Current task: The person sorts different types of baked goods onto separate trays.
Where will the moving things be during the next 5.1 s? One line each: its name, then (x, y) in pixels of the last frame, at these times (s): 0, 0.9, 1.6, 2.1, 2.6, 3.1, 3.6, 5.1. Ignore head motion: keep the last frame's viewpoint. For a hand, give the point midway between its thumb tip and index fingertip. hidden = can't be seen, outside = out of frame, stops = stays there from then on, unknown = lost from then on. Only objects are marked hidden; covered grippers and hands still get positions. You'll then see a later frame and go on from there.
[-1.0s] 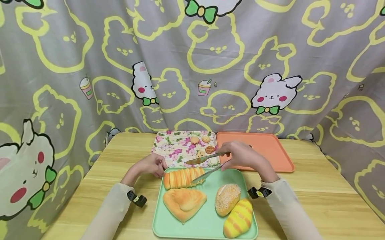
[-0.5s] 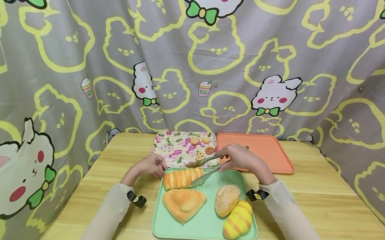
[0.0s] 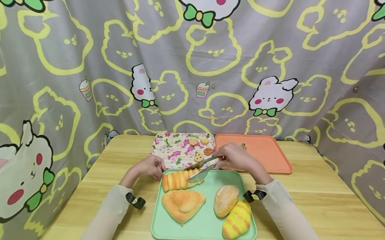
metal tongs: (209, 164) (243, 134) (258, 132) (257, 136) (258, 138) (259, 139) (259, 135) (207, 174)
orange striped horn bread: (182, 180) (207, 135) (228, 130) (231, 137) (232, 140) stops
right hand: (213, 164) (250, 136) (264, 135) (264, 137) (263, 139) (263, 138) (263, 137) (210, 175)

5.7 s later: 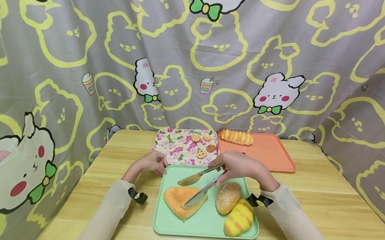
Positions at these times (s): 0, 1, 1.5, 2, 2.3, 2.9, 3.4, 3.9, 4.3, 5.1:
metal tongs: (209, 177) (208, 172) (206, 170) (224, 149) (250, 137) (285, 132) (295, 135) (289, 140) (289, 142) (287, 137)
triangular golden pastry: (184, 201) (182, 190) (182, 187) (199, 158) (223, 139) (257, 130) (272, 132) (268, 140) stops
right hand: (212, 178) (211, 173) (210, 171) (230, 154) (256, 142) (286, 133) (300, 136) (295, 143) (294, 145) (292, 141)

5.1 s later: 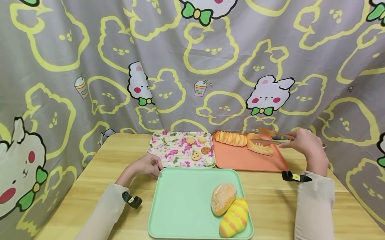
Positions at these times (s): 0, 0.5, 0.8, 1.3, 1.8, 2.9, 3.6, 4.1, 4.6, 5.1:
metal tongs: (279, 137) (255, 133) (234, 138) (234, 139) (235, 170) (231, 171) (228, 165) (231, 153) (244, 141) (250, 139)
oval sesame bread roll: (223, 199) (223, 199) (223, 199) (223, 199) (223, 199) (214, 188) (207, 179) (208, 160) (222, 142) (231, 140)
right hand: (284, 142) (261, 136) (242, 140) (241, 141) (245, 169) (237, 171) (234, 166) (241, 155) (250, 143) (256, 142)

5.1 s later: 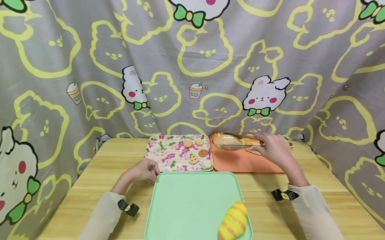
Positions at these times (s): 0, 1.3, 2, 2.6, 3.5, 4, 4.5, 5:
metal tongs: (247, 141) (243, 145) (242, 144) (241, 148) (241, 186) (246, 189) (244, 191) (229, 180)
yellow striped croissant: (233, 221) (233, 221) (233, 221) (233, 221) (233, 221) (233, 221) (231, 222) (209, 200)
right hand: (253, 144) (249, 150) (248, 143) (247, 148) (249, 185) (254, 188) (249, 191) (236, 180)

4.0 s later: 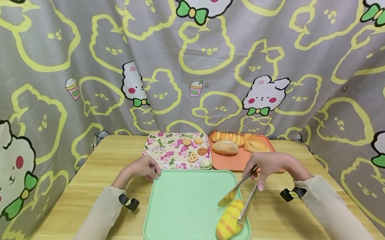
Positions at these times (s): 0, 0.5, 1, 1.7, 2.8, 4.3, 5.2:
metal tongs: (245, 187) (243, 190) (228, 179) (239, 149) (257, 146) (257, 153) (255, 149)
yellow striped croissant: (230, 220) (230, 220) (208, 198) (213, 159) (234, 151) (234, 160) (234, 159)
right hand: (253, 187) (248, 189) (235, 179) (244, 150) (265, 145) (262, 153) (262, 150)

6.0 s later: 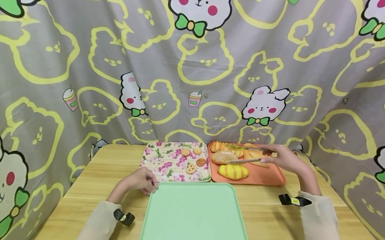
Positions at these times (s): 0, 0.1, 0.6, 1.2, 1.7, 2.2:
metal tongs: (254, 154) (254, 154) (253, 158) (267, 172) (268, 186) (268, 193)
right hand: (260, 155) (260, 156) (259, 159) (273, 173) (275, 186) (274, 194)

